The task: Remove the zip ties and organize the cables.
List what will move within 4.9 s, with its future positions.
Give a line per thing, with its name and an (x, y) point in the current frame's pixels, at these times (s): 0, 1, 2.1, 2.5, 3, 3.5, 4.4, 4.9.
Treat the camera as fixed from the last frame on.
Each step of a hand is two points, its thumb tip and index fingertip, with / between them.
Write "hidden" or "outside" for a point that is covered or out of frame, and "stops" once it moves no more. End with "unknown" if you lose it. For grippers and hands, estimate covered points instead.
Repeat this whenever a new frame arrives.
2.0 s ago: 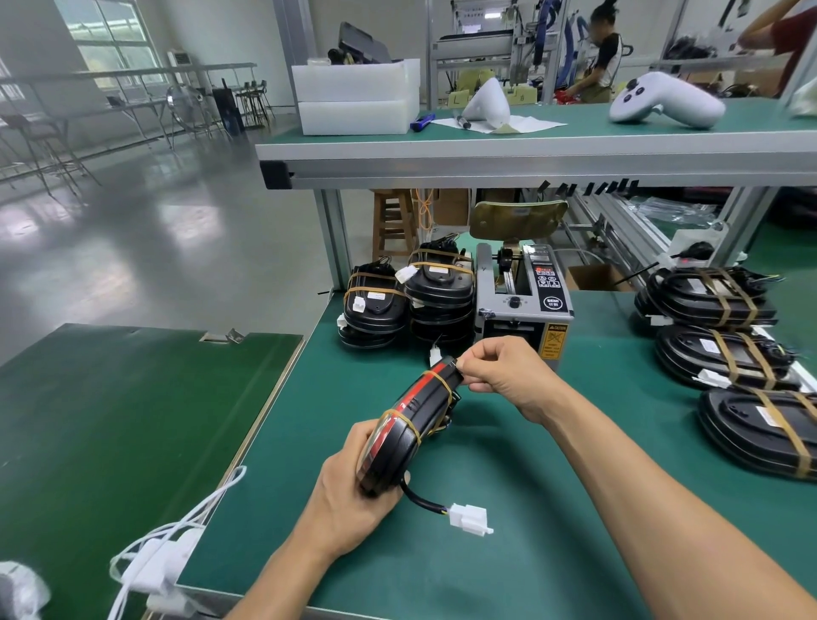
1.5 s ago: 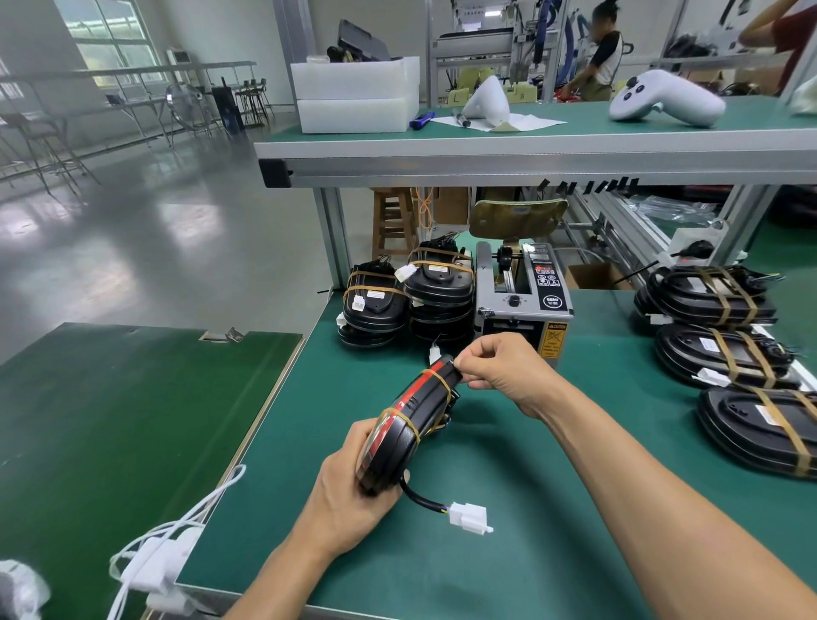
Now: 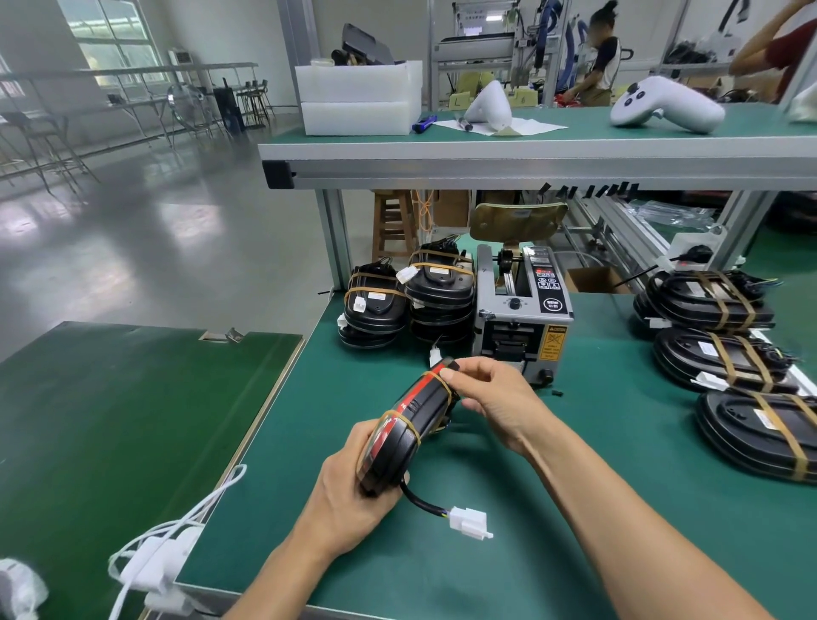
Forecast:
black oval lamp unit with rubber bands and cable: (408, 427) (414, 437) (416, 436) (403, 438) (409, 440) (410, 445) stops
left hand: (402, 477)/(392, 426) (377, 515)/(394, 440) (417, 451)/(402, 412) (400, 453)/(383, 412) (406, 459)/(387, 414) (405, 461)/(385, 415) (408, 469)/(383, 422) (408, 470)/(384, 420)
right hand: (439, 371)/(445, 372) (427, 408)/(454, 378) (504, 377)/(501, 366) (524, 345)/(513, 349) (518, 343)/(513, 339) (482, 373)/(480, 380) (438, 405)/(444, 419) (437, 404)/(439, 419)

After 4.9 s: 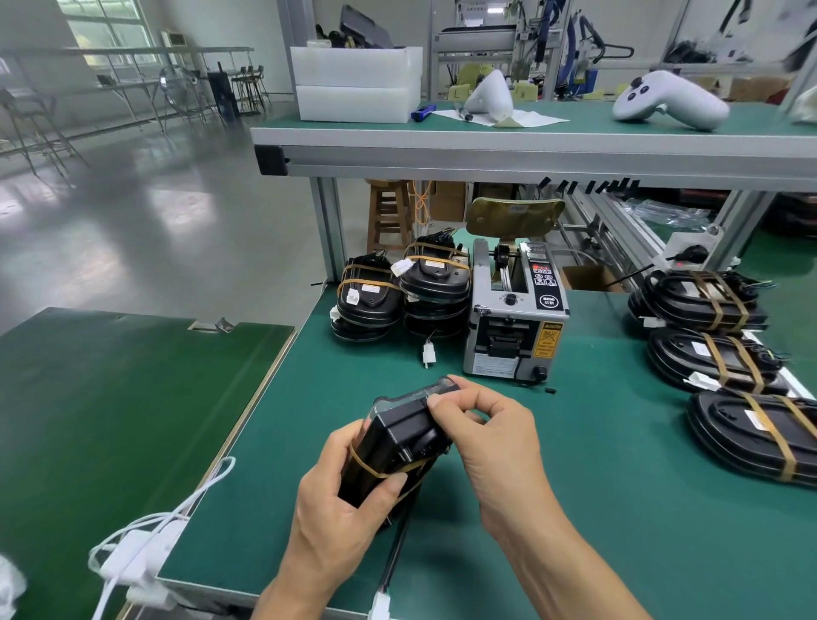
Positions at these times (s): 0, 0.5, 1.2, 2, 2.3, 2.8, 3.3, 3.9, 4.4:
black oval lamp unit with rubber bands and cable: (397, 444) (400, 447) (399, 447) (395, 451) (391, 464) (370, 453) (414, 405) (341, 341) (365, 262)
left hand: (399, 467)/(375, 415) (404, 478)/(382, 424) (401, 474)/(379, 420) (388, 474)/(366, 413) (378, 488)/(351, 418) (353, 479)/(332, 451) (390, 386)/(366, 419) (302, 337)/(312, 376) (342, 244)/(332, 273)
right hand: (430, 400)/(432, 415) (431, 401)/(440, 417) (441, 388)/(445, 395) (415, 406)/(429, 386) (393, 435)/(427, 399) (420, 444)/(422, 401) (437, 389)/(434, 382) (432, 422)/(436, 399) (427, 429)/(425, 418)

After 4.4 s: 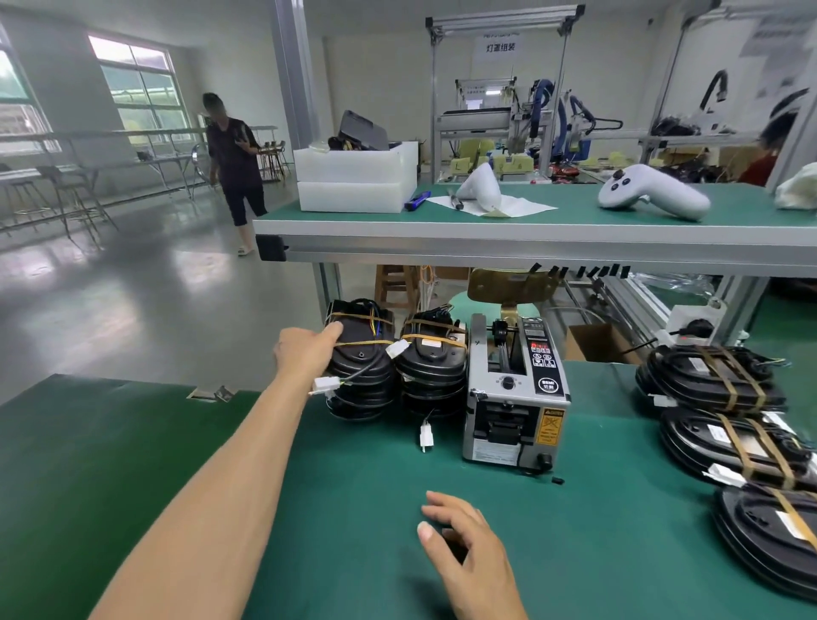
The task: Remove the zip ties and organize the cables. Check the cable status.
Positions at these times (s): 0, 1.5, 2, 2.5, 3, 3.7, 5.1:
black oval lamp unit with rubber bands and cable: (774, 539) (774, 539) (774, 539) outside outside (566, 516) (449, 584)
left hand: (338, 323)/(327, 352) (268, 416)/(297, 401) (378, 529)/(388, 557) (386, 540)/(389, 570) (387, 538)/(386, 569) (387, 542)/(384, 574) (402, 619)/(398, 553)
right hand: (421, 532)/(418, 518) (419, 530)/(416, 530) (664, 568)/(666, 556) (795, 517)/(813, 554) (805, 548)/outside (619, 524)/(588, 460) (541, 456)/(528, 458)

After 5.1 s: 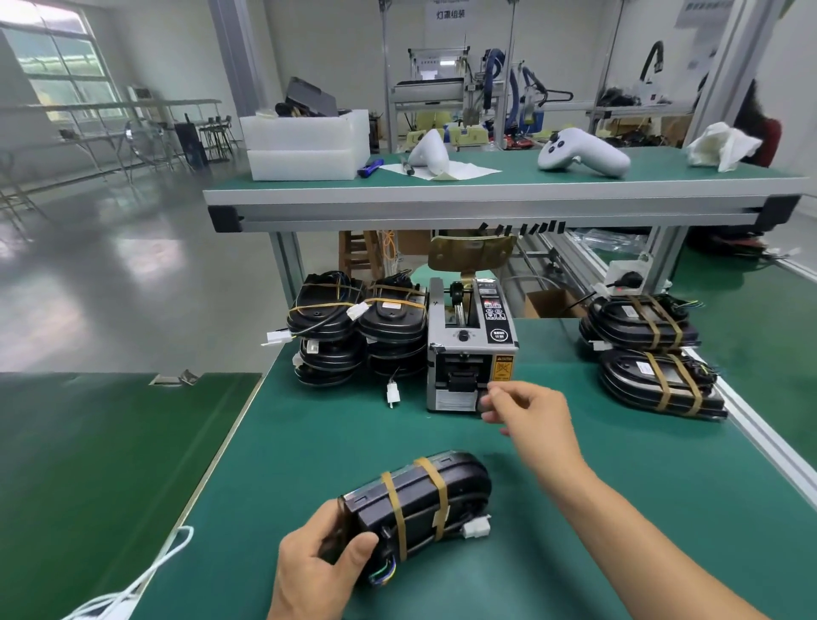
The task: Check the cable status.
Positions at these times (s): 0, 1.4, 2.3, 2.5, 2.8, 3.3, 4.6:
black oval lamp unit with rubber bands and cable: (415, 505) (414, 521) (408, 525) (409, 523) (410, 523) (410, 524) (416, 519)
left hand: (374, 533)/(369, 486) (383, 572)/(375, 532) (390, 559)/(373, 533) (392, 556)/(372, 534) (391, 558)/(373, 535) (392, 563)/(378, 535) (389, 581)/(376, 534)
right hand: (494, 395)/(482, 397) (442, 420)/(441, 429) (373, 532)/(364, 544) (371, 535)/(364, 544) (372, 540)/(370, 558) (374, 532)/(380, 523) (479, 387)/(467, 384)

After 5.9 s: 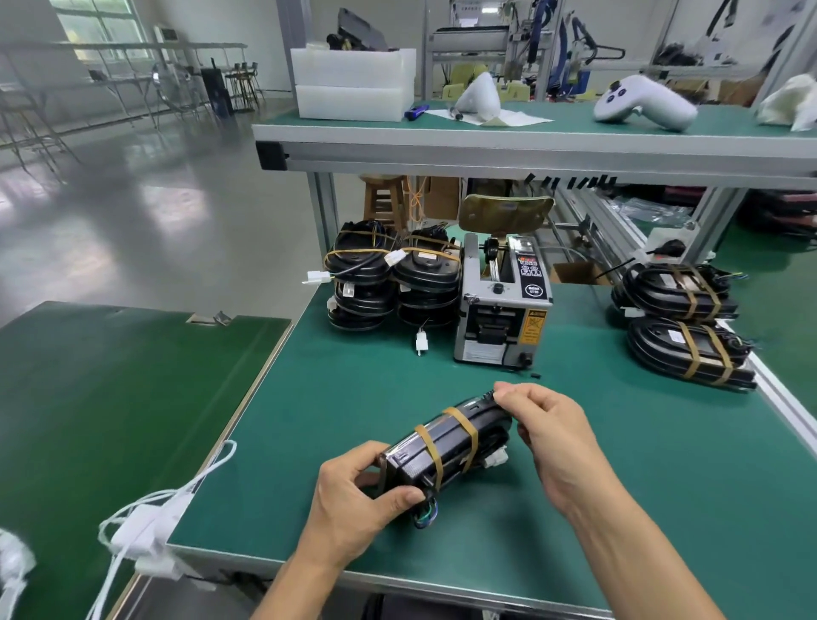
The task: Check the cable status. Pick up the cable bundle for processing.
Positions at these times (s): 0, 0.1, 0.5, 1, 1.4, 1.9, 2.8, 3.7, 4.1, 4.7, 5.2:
black oval lamp unit with rubber bands and cable: (446, 445) (446, 445) (444, 448) (444, 447) (443, 448) (444, 448) (442, 446) (423, 446) stops
left hand: (422, 484)/(407, 459) (422, 482)/(409, 460) (424, 486)/(409, 459) (423, 482)/(408, 458) (421, 482)/(408, 458) (422, 482)/(408, 455) (413, 472)/(403, 448) (418, 479)/(406, 423) (419, 483)/(415, 429) (425, 487)/(416, 436) (426, 487)/(417, 443)
right hand: (491, 397)/(489, 405) (487, 399)/(486, 410) (478, 404)/(478, 414) (475, 406)/(474, 414) (475, 410)/(476, 412) (476, 403)/(490, 396) (498, 408)/(494, 394) (419, 419)/(427, 372) (511, 339)/(501, 350) (499, 326)/(500, 326) (511, 344)/(509, 347)

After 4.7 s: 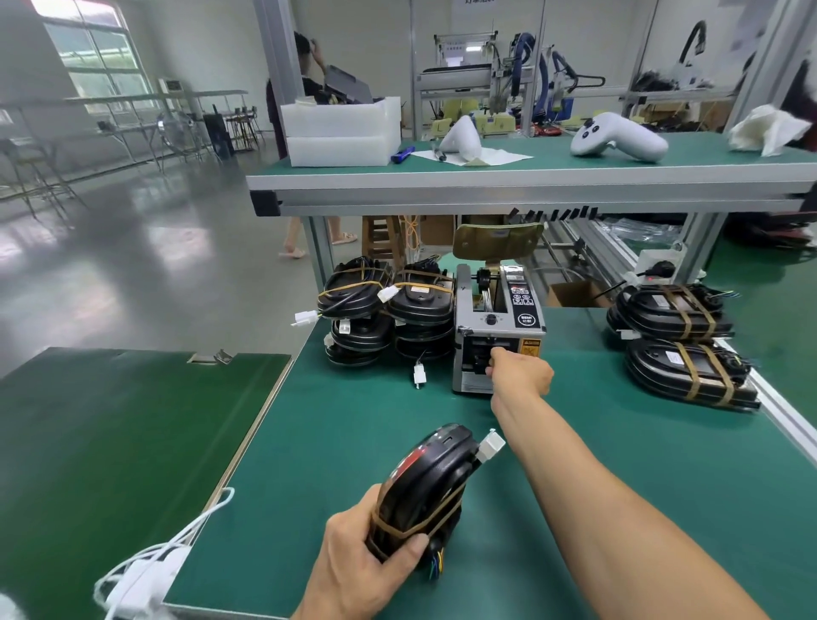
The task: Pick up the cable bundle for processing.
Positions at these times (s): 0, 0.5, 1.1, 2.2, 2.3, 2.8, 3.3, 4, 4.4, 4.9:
left hand: (424, 531)/(414, 478) (426, 531)/(415, 484) (426, 529)/(407, 499) (426, 528)/(403, 502) (427, 528)/(405, 503) (428, 534)/(404, 503) (429, 534)/(406, 514) (427, 538)/(407, 508) (436, 532)/(423, 479) (423, 526)/(395, 464)
right hand: (495, 356)/(495, 356) (508, 374)/(506, 377) (461, 446)/(464, 459) (458, 445)/(461, 458) (457, 445)/(462, 459) (454, 445)/(460, 451) (458, 455)/(465, 443) (433, 486)/(452, 415) (406, 513)/(459, 399) (406, 494)/(431, 417)

